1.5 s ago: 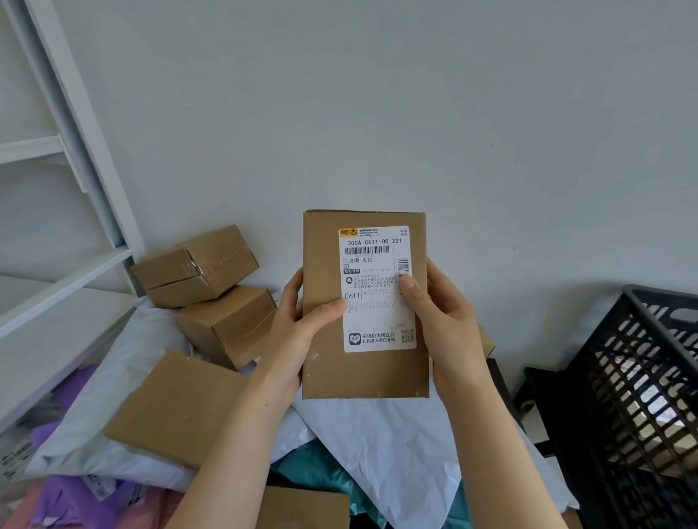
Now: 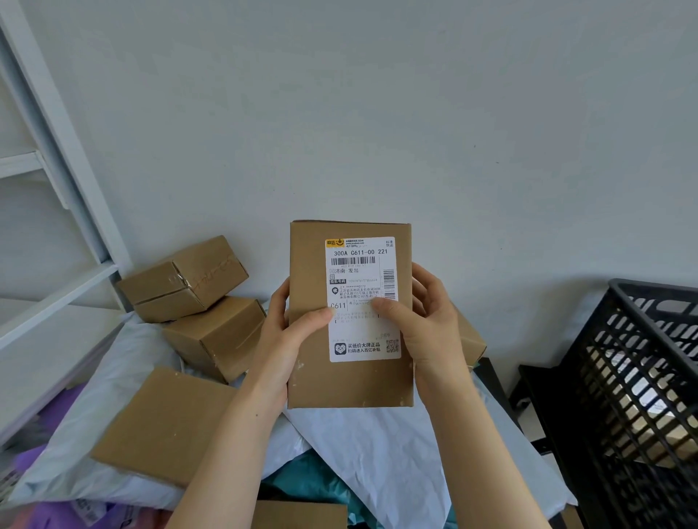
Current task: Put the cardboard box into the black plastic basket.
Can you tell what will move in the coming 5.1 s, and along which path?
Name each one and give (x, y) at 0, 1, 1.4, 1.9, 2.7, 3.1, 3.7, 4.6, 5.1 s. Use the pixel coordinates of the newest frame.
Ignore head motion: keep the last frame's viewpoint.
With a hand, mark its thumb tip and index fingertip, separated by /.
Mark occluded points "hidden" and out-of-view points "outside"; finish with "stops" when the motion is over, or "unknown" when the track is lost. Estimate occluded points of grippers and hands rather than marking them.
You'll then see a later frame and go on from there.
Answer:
cardboard box with yellow-marked label: (350, 314) (349, 321) (351, 322) (349, 325) (333, 329) (321, 325) (593, 357) outside outside
left hand: (332, 311)/(313, 275) (332, 315)/(318, 283) (338, 316)/(323, 288) (340, 321)/(325, 292) (325, 325)/(316, 295) (310, 318)/(305, 281) (540, 370)/(468, 265) outside outside
right hand: (373, 303)/(397, 264) (368, 306)/(399, 266) (372, 307)/(402, 266) (378, 306)/(398, 267) (375, 307)/(390, 266) (378, 307)/(387, 265) (645, 333)/(657, 285) outside outside

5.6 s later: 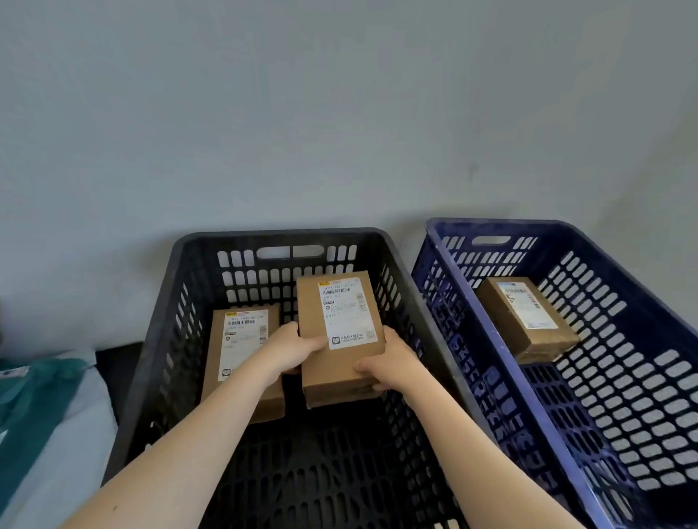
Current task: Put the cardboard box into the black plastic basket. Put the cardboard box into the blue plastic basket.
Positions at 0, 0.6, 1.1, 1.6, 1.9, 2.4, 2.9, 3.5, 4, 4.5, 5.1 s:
cardboard box with yellow-marked label: (340, 336) (338, 347) (340, 347) (341, 346) (342, 346) (268, 332) stops
left hand: (330, 333)/(316, 327) (320, 363)/(313, 326) (319, 363)/(312, 322) (320, 362)/(308, 320) (317, 369)/(315, 328) (254, 295)/(263, 262) outside unknown
right hand: (355, 364)/(365, 334) (368, 374)/(363, 358) (356, 393)/(354, 387) (356, 390)/(354, 379) (356, 390)/(355, 380) (299, 320)/(284, 313) (32, 455)/outside unknown

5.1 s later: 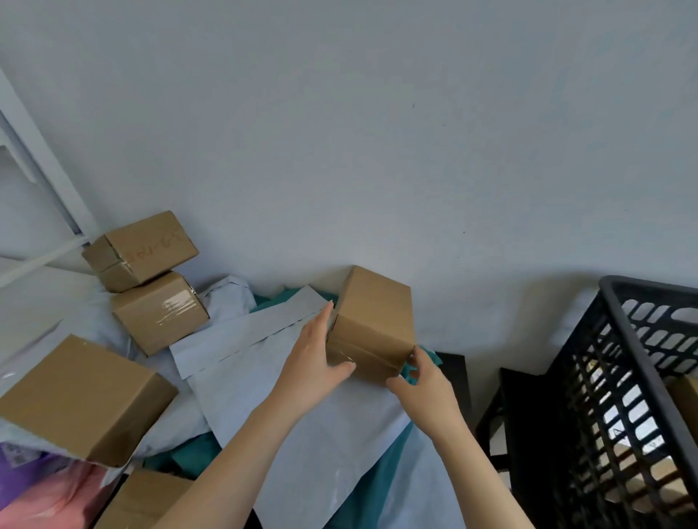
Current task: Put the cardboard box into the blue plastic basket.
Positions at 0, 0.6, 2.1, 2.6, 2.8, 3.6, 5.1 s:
cardboard box with blue-marked label: (372, 323) (362, 301) (308, 299) (348, 290) (371, 295) (371, 328) (366, 343)
left hand: (356, 359)/(329, 298) (345, 313)/(319, 271) (278, 299)/(225, 286) (307, 315)/(272, 308) (307, 322)/(267, 305) (344, 337)/(334, 282) (329, 372)/(325, 301)
right hand: (388, 377)/(405, 345) (375, 341)/(402, 273) (350, 357)/(339, 370) (361, 324)/(351, 325) (391, 314)/(386, 309) (396, 299)/(387, 286) (385, 314)/(384, 297)

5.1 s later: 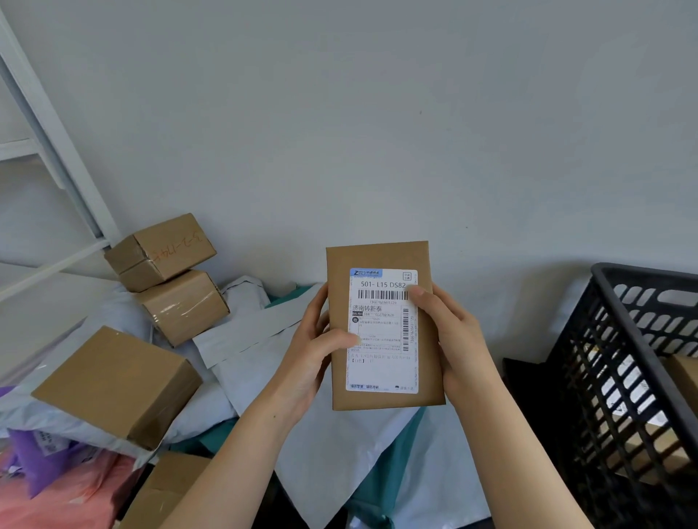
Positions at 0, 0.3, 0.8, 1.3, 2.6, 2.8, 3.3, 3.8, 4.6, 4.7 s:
cardboard box with blue-marked label: (384, 325) (386, 329) (395, 371) (660, 455) hidden hidden outside outside outside outside
left hand: (358, 344)/(349, 285) (358, 347)/(355, 285) (378, 347)/(368, 298) (559, 377)/(526, 314) unknown
right hand: (406, 291)/(403, 279) (413, 293)/(416, 279) (456, 338)/(458, 315) outside unknown

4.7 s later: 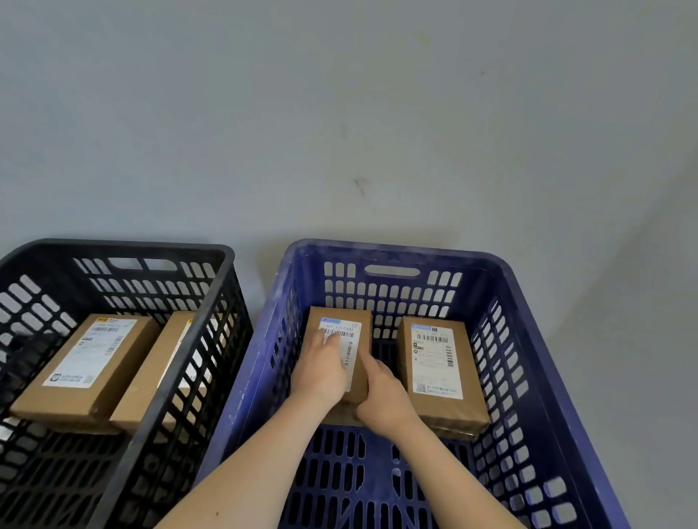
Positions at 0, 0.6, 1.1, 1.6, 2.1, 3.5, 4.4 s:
cardboard box with blue-marked label: (337, 360) (321, 391) (321, 391) hidden hidden hidden hidden
left hand: (337, 356)/(335, 324) (235, 290)/(250, 263) outside outside outside outside outside
right hand: (364, 407)/(355, 338) (295, 335)/(264, 312) outside outside outside outside outside

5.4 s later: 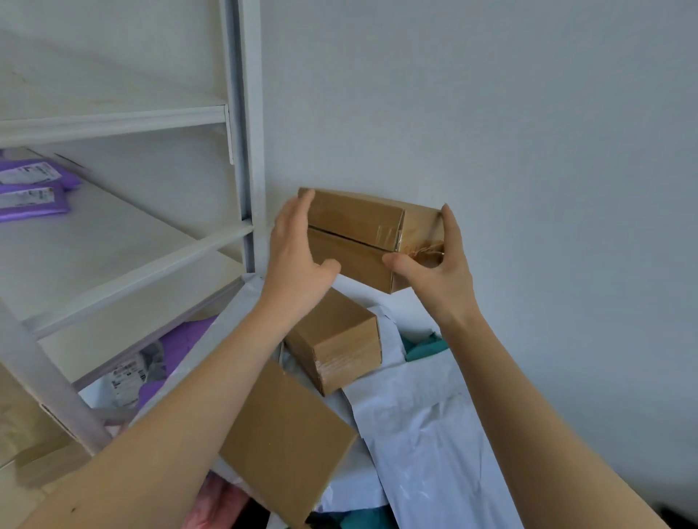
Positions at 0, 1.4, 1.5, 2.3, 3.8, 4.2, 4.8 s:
cardboard box with red-marked label and red handwriting: (373, 238) (648, 435) (646, 442) (609, 424) outside outside outside
left hand: (331, 257)/(311, 184) (667, 451)/(586, 384) (664, 460)/(583, 396) (653, 470)/(581, 441) outside/(649, 471) outside/(663, 476) outside/(676, 493)
right hand: (384, 257)/(441, 202) outside outside outside/(659, 464) outside outside outside

